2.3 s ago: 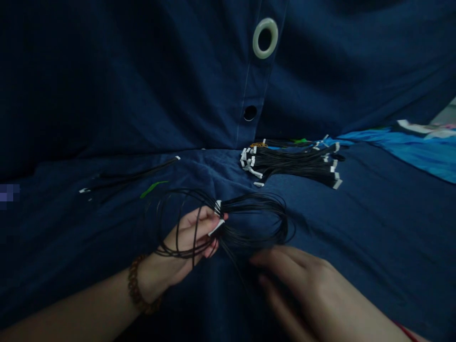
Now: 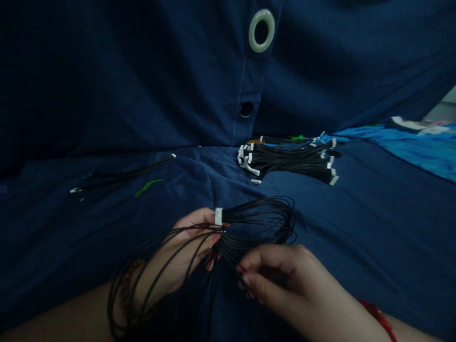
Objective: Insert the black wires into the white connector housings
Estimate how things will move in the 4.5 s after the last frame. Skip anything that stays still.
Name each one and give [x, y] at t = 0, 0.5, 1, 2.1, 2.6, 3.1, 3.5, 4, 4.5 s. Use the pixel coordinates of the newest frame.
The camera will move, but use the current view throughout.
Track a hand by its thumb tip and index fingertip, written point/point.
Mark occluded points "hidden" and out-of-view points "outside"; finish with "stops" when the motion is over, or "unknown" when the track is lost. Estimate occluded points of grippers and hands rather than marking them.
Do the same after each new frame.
black wire bundle with white connectors: [222, 231] [223, 231] [225, 231] [227, 237] [218, 223] [223, 234] [229, 252] [233, 260] [240, 264]
left hand: [228, 233]/[224, 228] [229, 234]/[225, 231] [232, 233]/[228, 228] [234, 237]/[230, 234] [224, 222]/[218, 219] [231, 237]/[225, 230] [238, 256]/[231, 250] [239, 258]/[233, 261] [244, 259]/[235, 268]
right hand: [245, 276]/[235, 283] [237, 272]/[238, 271] [240, 273]/[235, 280] [243, 271]/[243, 285] unknown

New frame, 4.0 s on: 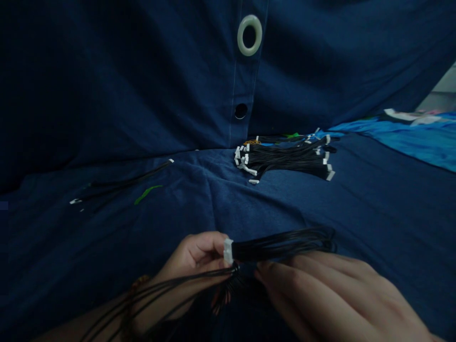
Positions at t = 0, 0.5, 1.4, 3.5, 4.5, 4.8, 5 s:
black wire bundle with white connectors: [232, 261] [239, 265] [225, 236] [229, 256] [232, 258] [233, 257] [238, 261]
left hand: [238, 259]/[233, 262] [243, 259]/[235, 269] [230, 238]/[225, 233] [232, 253]/[228, 263] [234, 259]/[231, 266] [235, 257]/[229, 266] [241, 264]/[235, 275]
right hand: [290, 294]/[264, 286] [292, 294]/[256, 285] [254, 285]/[246, 300] [282, 274]/[278, 286] [280, 275]/[273, 290] [280, 272]/[266, 278] [279, 275]/[262, 282]

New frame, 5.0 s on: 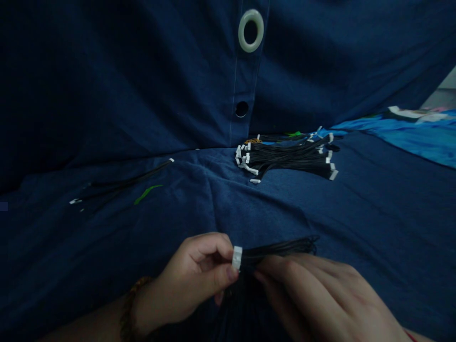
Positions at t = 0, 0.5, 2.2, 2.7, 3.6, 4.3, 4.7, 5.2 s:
black wire bundle with white connectors: [239, 264] [240, 255] [223, 233] [228, 250] [229, 258] [234, 263] [220, 227] [217, 223]
left hand: [243, 267]/[237, 279] [242, 254]/[236, 260] [227, 228]/[223, 231] [236, 252]/[229, 247] [231, 257]/[224, 263] [238, 263]/[231, 269] [224, 229]/[220, 227] [221, 223]/[217, 221]
right hand: [283, 281]/[265, 287] [270, 271]/[258, 278] [434, 188]/[329, 170] [280, 277]/[268, 287] [281, 276]/[265, 286] [275, 283]/[266, 300] [268, 292]/[255, 284] [345, 263]/[333, 273]

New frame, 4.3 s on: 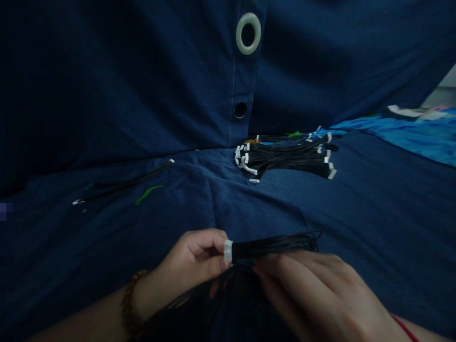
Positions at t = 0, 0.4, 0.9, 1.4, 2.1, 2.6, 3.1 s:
black wire bundle with white connectors: [232, 259] [219, 226] [215, 221] [229, 250] [231, 256] stops
left hand: [236, 259]/[229, 266] [223, 227]/[219, 226] [220, 222]/[216, 220] [232, 246]/[230, 249] [237, 256]/[230, 265] stops
right hand: [271, 279]/[263, 295] [264, 287]/[252, 280] [335, 257]/[323, 266] [271, 272]/[268, 282] [275, 269]/[267, 282] [272, 267]/[266, 282] [273, 268]/[269, 286]

